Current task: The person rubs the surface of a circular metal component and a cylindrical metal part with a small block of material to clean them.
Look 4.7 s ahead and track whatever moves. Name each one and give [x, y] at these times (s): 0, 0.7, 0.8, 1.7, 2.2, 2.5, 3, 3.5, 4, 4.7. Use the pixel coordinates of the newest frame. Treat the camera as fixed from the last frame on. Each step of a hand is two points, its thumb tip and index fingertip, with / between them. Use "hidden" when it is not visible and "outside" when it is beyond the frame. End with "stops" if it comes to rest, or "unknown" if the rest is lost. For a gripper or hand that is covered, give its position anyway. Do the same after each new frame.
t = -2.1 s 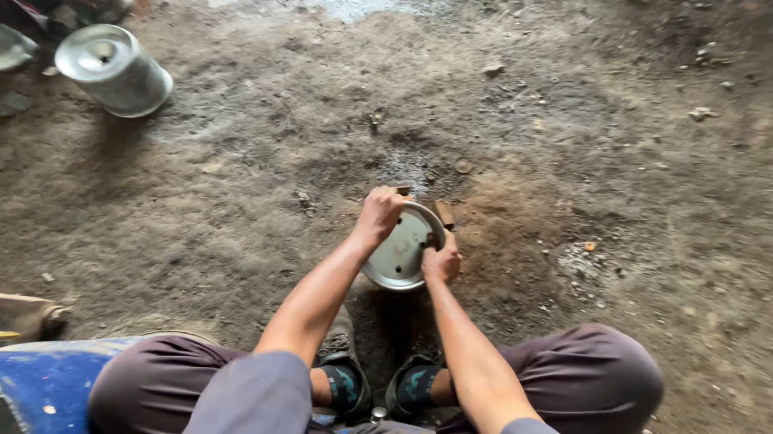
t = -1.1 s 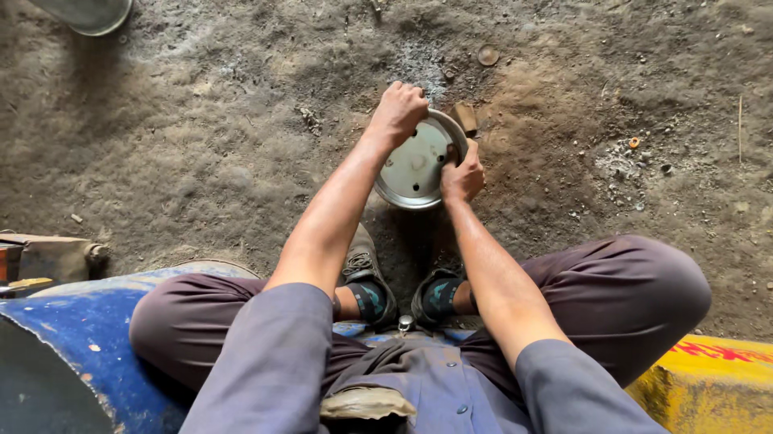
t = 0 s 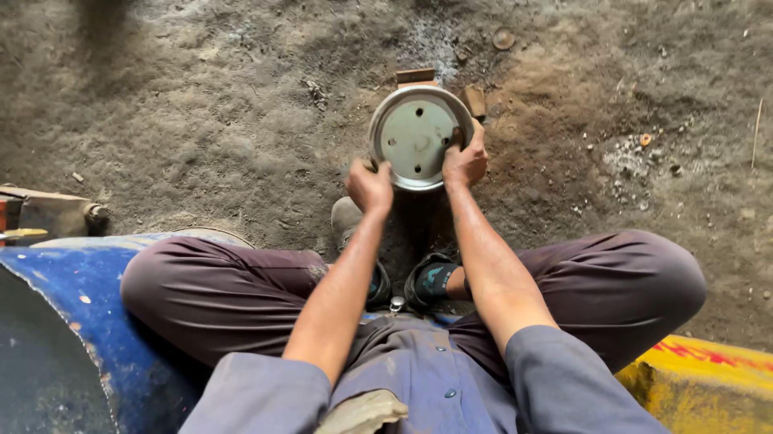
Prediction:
small dark abrasive piece: [373, 165] [371, 165] [365, 137] [377, 104] [367, 121] [367, 121] [368, 154] [370, 109] [389, 91] hidden
left hand: [389, 163]/[374, 168] [384, 162]/[367, 167] [370, 135]/[357, 138] [378, 103]/[377, 103] [372, 126]/[369, 122] [370, 123]/[368, 125] [371, 150]/[364, 148] [376, 109]/[372, 108] [389, 91]/[382, 98] [393, 97]/[398, 92]

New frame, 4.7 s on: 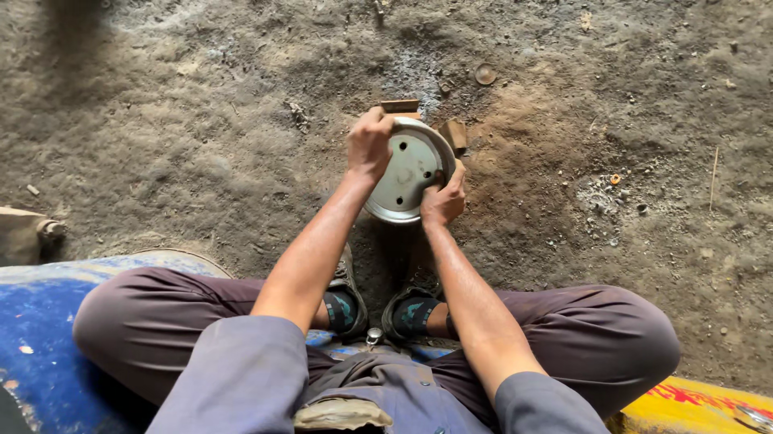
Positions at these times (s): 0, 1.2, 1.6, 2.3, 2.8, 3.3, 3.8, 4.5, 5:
small dark abrasive piece: hidden hidden [427, 129] [407, 133] [450, 154] [432, 121] [457, 157] [468, 177] [457, 130]
left hand: [384, 128]/[391, 124] [435, 134]/[434, 134] [414, 141]/[423, 129] [392, 144]/[394, 133] [380, 133]/[389, 121] [381, 129]/[391, 114] [382, 130]/[388, 114] [389, 131]/[393, 116] [391, 130]/[392, 115]
right hand: [442, 171]/[457, 159] [444, 173]/[463, 159] [439, 158]/[441, 137] [425, 138]/[417, 129] [451, 155]/[455, 148] [433, 129]/[431, 122] [454, 159]/[460, 157] [460, 168]/[466, 170] [450, 136]/[457, 129]

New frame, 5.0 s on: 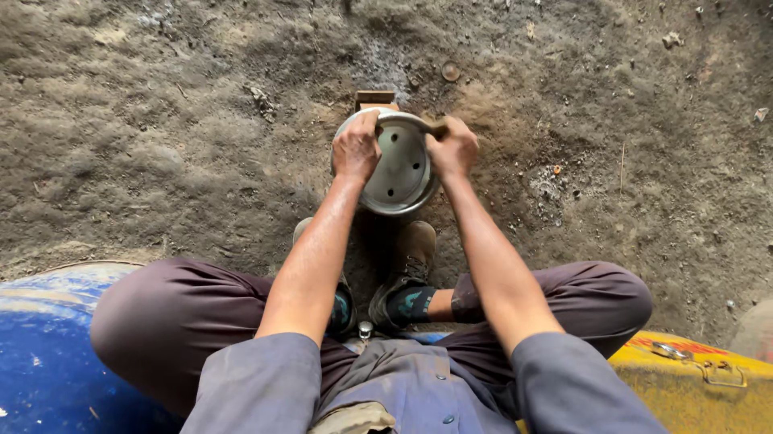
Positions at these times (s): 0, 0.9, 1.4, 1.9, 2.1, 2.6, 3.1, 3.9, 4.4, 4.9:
round metal drum with four holes: [389, 163] [391, 153] [401, 157] [409, 157] [406, 154] [489, 167] [547, 139] [485, 142] [376, 166] [366, 184]
small dark abrasive piece: [436, 130] [439, 197] [449, 172] [449, 158] [444, 184] [449, 173] [441, 176] [435, 163] [431, 154] [390, 114]
left hand: [375, 129]/[377, 114] [375, 125]/[377, 114] [374, 125]/[376, 112] [374, 126]/[377, 112] [373, 127]/[377, 110] [377, 123]/[382, 108] [380, 122]/[378, 101] [370, 131]/[375, 115] [368, 132]/[365, 121] [360, 134]/[358, 115]
right hand: [429, 136]/[436, 129] [425, 191]/[435, 195] [435, 177]/[446, 175] [439, 166]/[449, 163] [429, 183]/[441, 182] [433, 173]/[449, 175] [433, 173]/[444, 173] [409, 131]/[407, 119] [428, 154]/[430, 137] [397, 121]/[387, 110]

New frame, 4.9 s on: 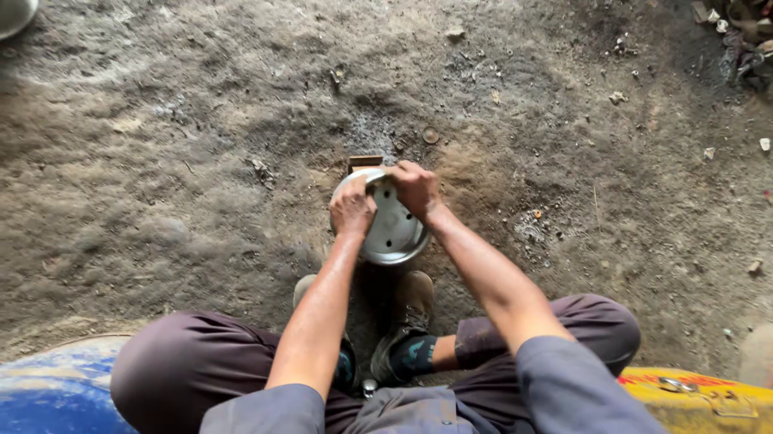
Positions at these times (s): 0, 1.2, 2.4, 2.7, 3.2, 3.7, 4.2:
round metal drum with four holes: [386, 221] [407, 220] [431, 252] [444, 250] [456, 273] stops
small dark abrasive piece: [391, 172] [437, 218] [411, 263] [408, 258] [425, 237] [430, 242] [413, 233]
left hand: [365, 192]/[363, 176] [367, 187]/[364, 170] [379, 213]/[370, 175] [397, 223]/[379, 188] [406, 223]/[397, 206] [435, 253]/[429, 246] [412, 240]/[412, 229]
right hand: [398, 178]/[389, 169] [427, 214]/[434, 212] [413, 253]/[411, 262] [411, 248]/[409, 256] [420, 237]/[429, 230] [426, 231]/[425, 228] [421, 234]/[421, 228]

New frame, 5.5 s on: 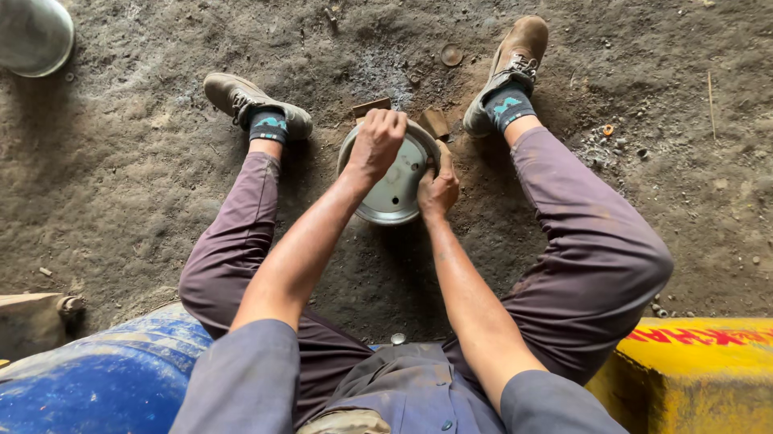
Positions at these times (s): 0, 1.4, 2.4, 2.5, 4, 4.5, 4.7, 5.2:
small dark abrasive piece: hidden [344, 185] hidden hidden [367, 146] [351, 197] [354, 162] [365, 221]
left hand: [392, 126]/[396, 116] [351, 181]/[344, 179] [377, 123]/[382, 123] [385, 126]/[389, 127] [369, 148]/[365, 145] [359, 195]/[352, 202] [357, 166]/[348, 167] [381, 212]/[365, 221]

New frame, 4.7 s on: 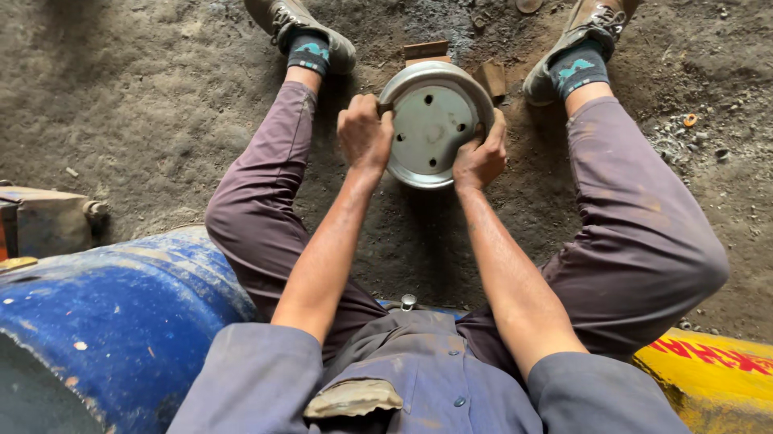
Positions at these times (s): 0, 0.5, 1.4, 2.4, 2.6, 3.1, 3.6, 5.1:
round metal drum with four holes: [432, 127] [433, 127] [404, 119] [400, 118] [399, 116] [401, 120] stops
small dark abrasive piece: [383, 110] [387, 177] [377, 169] [433, 123] [446, 113] [453, 110] hidden [448, 96]
left hand: [386, 115]/[376, 114] [404, 169]/[387, 177] [369, 142]/[358, 141] [358, 89]/[363, 63] [357, 86]/[362, 62] [363, 89]/[365, 64] [364, 90]/[364, 65] [363, 96]/[368, 67]
right hand: [481, 126]/[496, 107] [481, 127]/[494, 108] [385, 183]/[378, 162] [421, 173]/[409, 162] [451, 144]/[433, 138] [452, 136]/[438, 137] [434, 165]/[421, 163] [449, 134]/[444, 132]

